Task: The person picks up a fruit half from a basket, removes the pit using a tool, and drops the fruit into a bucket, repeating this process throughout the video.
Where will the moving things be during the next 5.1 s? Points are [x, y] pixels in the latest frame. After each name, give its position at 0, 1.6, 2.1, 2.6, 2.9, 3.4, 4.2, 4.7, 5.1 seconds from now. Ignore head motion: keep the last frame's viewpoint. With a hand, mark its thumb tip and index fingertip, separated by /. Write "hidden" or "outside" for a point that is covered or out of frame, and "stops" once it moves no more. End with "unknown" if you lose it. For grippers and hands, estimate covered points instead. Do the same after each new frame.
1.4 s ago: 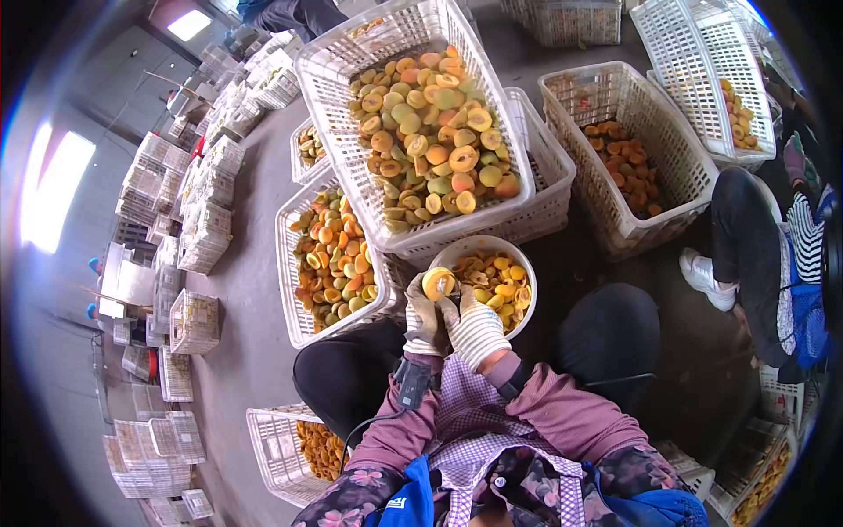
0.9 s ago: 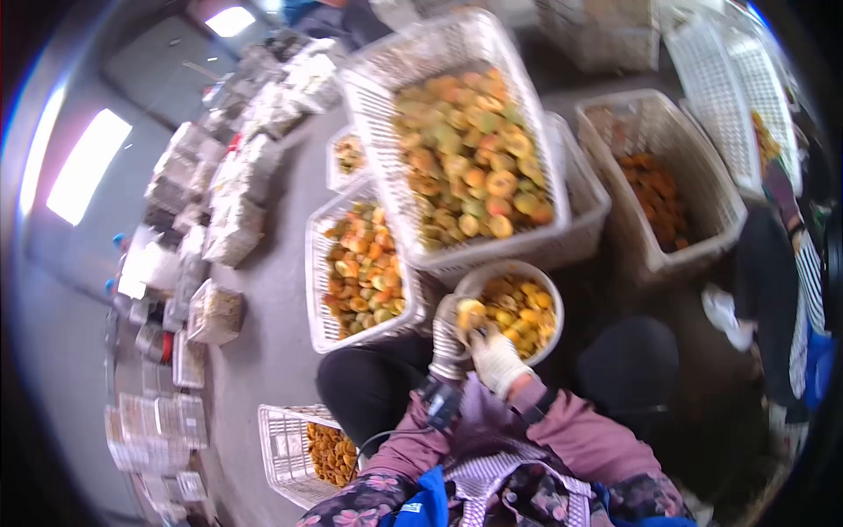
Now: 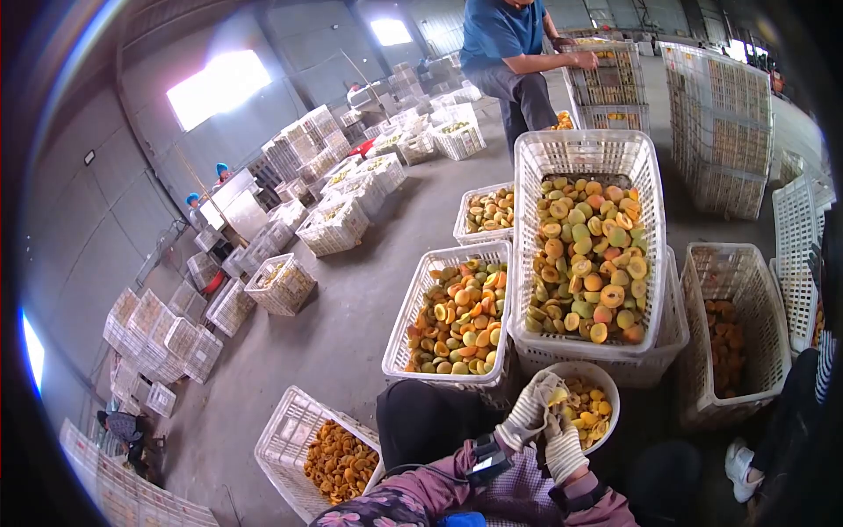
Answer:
yellow-green peach half: hidden [555, 333] [553, 395] [558, 396] [563, 398] [548, 399] [534, 405] [496, 383] hidden
left hand: [549, 377]/[559, 380] [555, 333]/[555, 313] [540, 377]/[557, 382] [554, 383]/[564, 386] [564, 397]/[571, 385] [543, 380]/[552, 385] [538, 386]/[547, 390] [501, 357]/[509, 377] [481, 302]/[495, 299]
right hand: [550, 415]/[555, 399] [559, 405]/[549, 403] [548, 411]/[559, 413] [549, 412]/[547, 409] [553, 413]/[549, 408] [538, 415]/[534, 406] [525, 412]/[519, 409] [479, 407]/[480, 420] [548, 396]/[567, 394]

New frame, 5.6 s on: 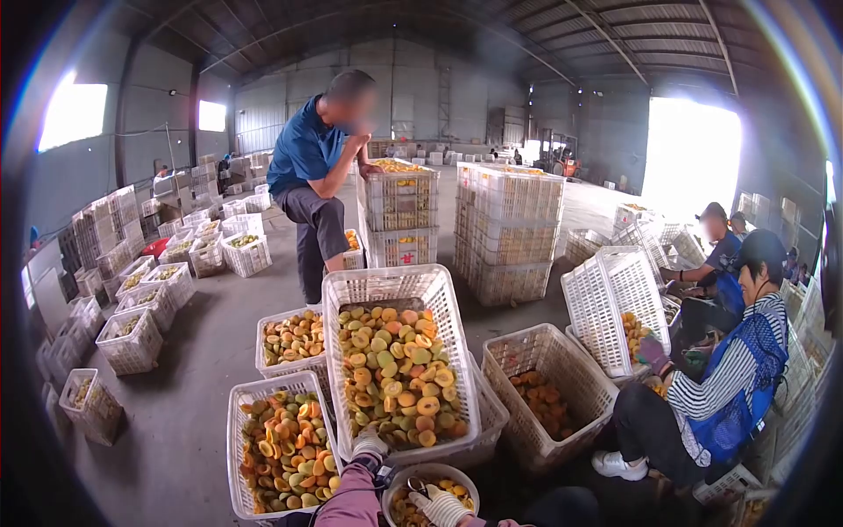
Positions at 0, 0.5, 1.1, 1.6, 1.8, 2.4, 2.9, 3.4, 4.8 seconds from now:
metal pitting tool with dark handle: [418, 489] [429, 487] hidden hidden hidden [410, 489] [416, 489] [411, 503] [434, 522]
pale green peach half: hidden [426, 480] [418, 477] [413, 474] [411, 475] [402, 471] [407, 480] [410, 486] [351, 459]
left hand: [388, 440]/[373, 426] [419, 481]/[428, 474] unknown
right hand: [420, 499]/[410, 489] [421, 494]/[427, 483] unknown

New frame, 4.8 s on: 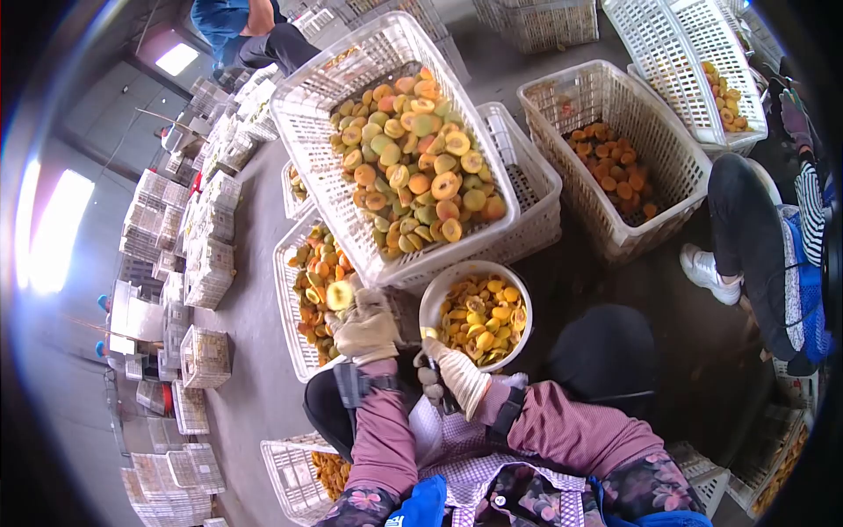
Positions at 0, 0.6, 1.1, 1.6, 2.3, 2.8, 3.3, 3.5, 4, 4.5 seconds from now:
metal pitting tool with dark handle: [436, 372] [450, 319] [440, 339] [441, 334] [439, 327] [433, 348] [435, 332] [440, 323] [431, 330] hidden
green peach half: hidden [445, 276] [426, 327] hidden hidden hidden hidden hidden hidden hidden
yellow-orange peach half: hidden hidden hidden hidden [425, 314] [423, 333] hidden hidden hidden hidden
left hand: [330, 306]/[350, 279] [430, 274]/[439, 263] [418, 306]/[431, 312] [403, 236]/[401, 225] [408, 308]/[424, 296] [415, 316]/[429, 321] [400, 224]/[394, 214] [410, 234]/[407, 232] [391, 300]/[413, 308] [411, 305]/[426, 316]
right hand: [427, 339]/[422, 363] [449, 300]/[446, 294] [428, 344]/[434, 337] [441, 312]/[439, 338] [427, 329]/[439, 319] [423, 344]/[424, 361] [436, 309]/[432, 333] [439, 302]/[433, 319] [426, 334]/[438, 316] [427, 349]/[424, 345]

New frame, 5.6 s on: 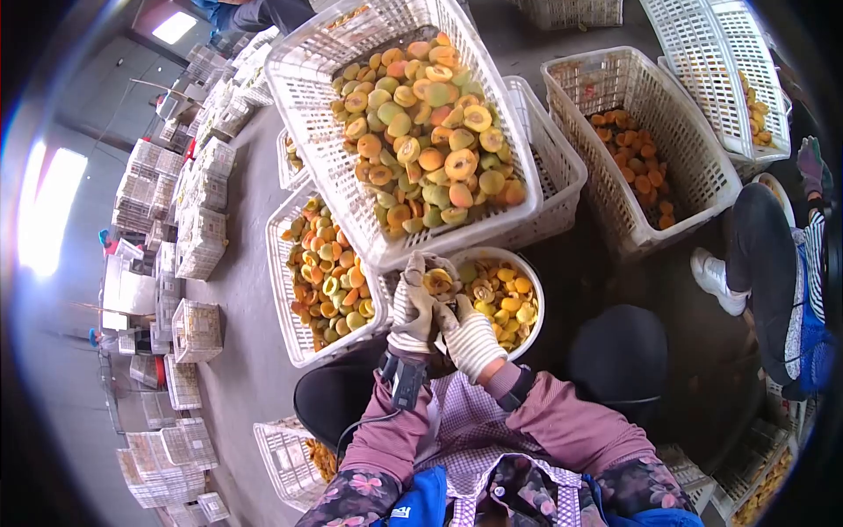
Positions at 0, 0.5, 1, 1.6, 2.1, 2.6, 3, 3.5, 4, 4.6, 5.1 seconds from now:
metal pitting tool with dark handle: [450, 304] [440, 339] [460, 358] [476, 332] [487, 332] [465, 320] [447, 314] [451, 324] [448, 333] [441, 346] [440, 350]
brownish peach half: [437, 282] [431, 331] hidden hidden hidden hidden hidden hidden hidden hidden hidden
yellow-orange peach half: hidden hidden hidden hidden hidden hidden [439, 298] [436, 317] [440, 322] [431, 335] [429, 336]
left hand: [420, 267]/[434, 261] [410, 300]/[434, 314] [425, 271]/[428, 257] [452, 299]/[459, 292] [426, 306]/[419, 293] [422, 225]/[412, 213] [415, 302]/[437, 284] [414, 315]/[435, 302] [419, 312]/[443, 309] [420, 322]/[437, 319] [416, 324]/[434, 321]
right hand: [440, 308]/[447, 300] [433, 345]/[443, 337] [467, 328]/[458, 350] [492, 299]/[480, 309] [505, 303]/[493, 317] [466, 301]/[462, 321] [438, 322]/[442, 311] [442, 334]/[447, 322] [443, 340]/[436, 335] [433, 352]/[436, 343] [432, 358]/[430, 355]

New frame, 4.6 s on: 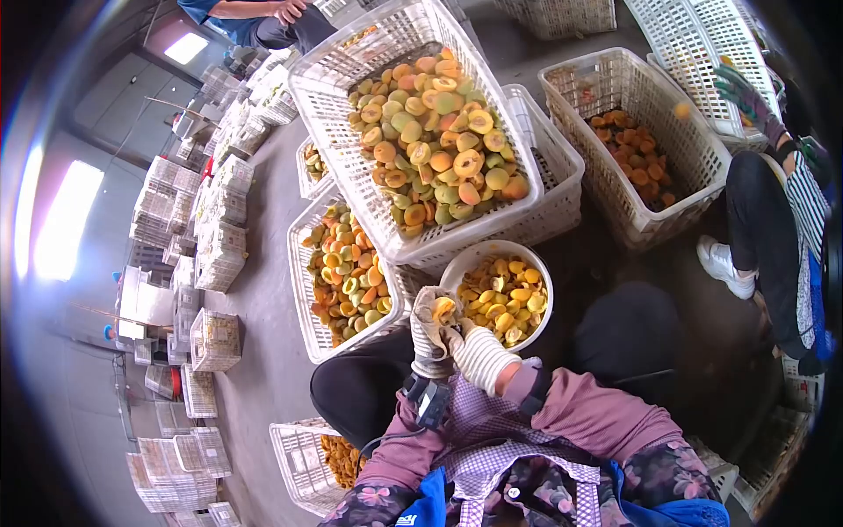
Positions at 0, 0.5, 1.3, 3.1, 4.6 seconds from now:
metal pitting tool with dark handle: [454, 327] [453, 329] [464, 319] [475, 318] [457, 319]
left hand: [433, 296]/[449, 296] [429, 298]/[446, 298] [418, 211]/[407, 205] [344, 254]/[349, 233] [463, 312]/[439, 288]
right hand: [447, 332]/[450, 326] [445, 336]/[443, 336] [462, 307]/[457, 328] [477, 296]/[469, 318] [452, 325]/[457, 314]

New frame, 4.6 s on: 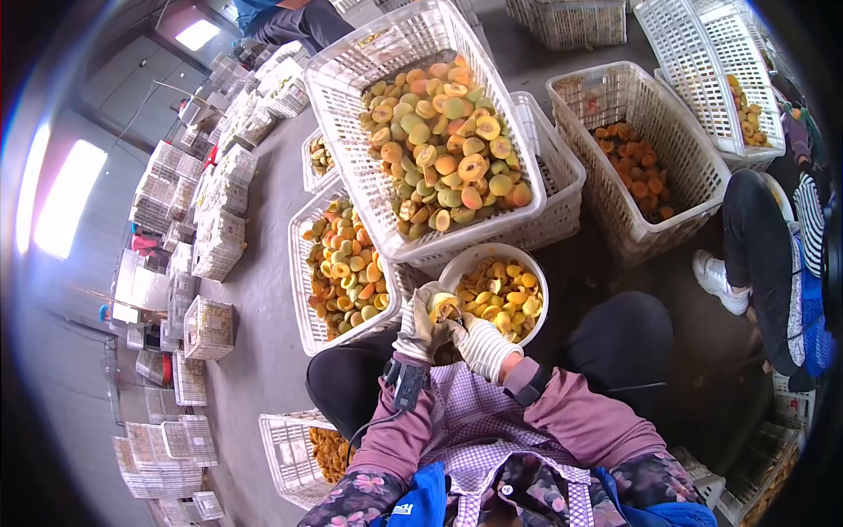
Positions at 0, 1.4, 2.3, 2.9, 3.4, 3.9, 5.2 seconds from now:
metal pitting tool with dark handle: [454, 318] [448, 347] [461, 318] [459, 304] [456, 316] stops
yellow-green peach half: [443, 307] [439, 326] hidden hidden hidden hidden hidden
left hand: [461, 311]/[438, 287] [436, 294]/[452, 311] [452, 223]/[442, 211] [428, 275]/[452, 275] [446, 282]/[454, 295] [408, 208]/[408, 201] [423, 281]/[447, 284]
right hand: [450, 323]/[454, 313] [427, 347]/[428, 360] [461, 295]/[455, 302] [455, 309]/[469, 304] [448, 320]/[460, 321] [459, 294]/[452, 320] [452, 315]/[453, 308]

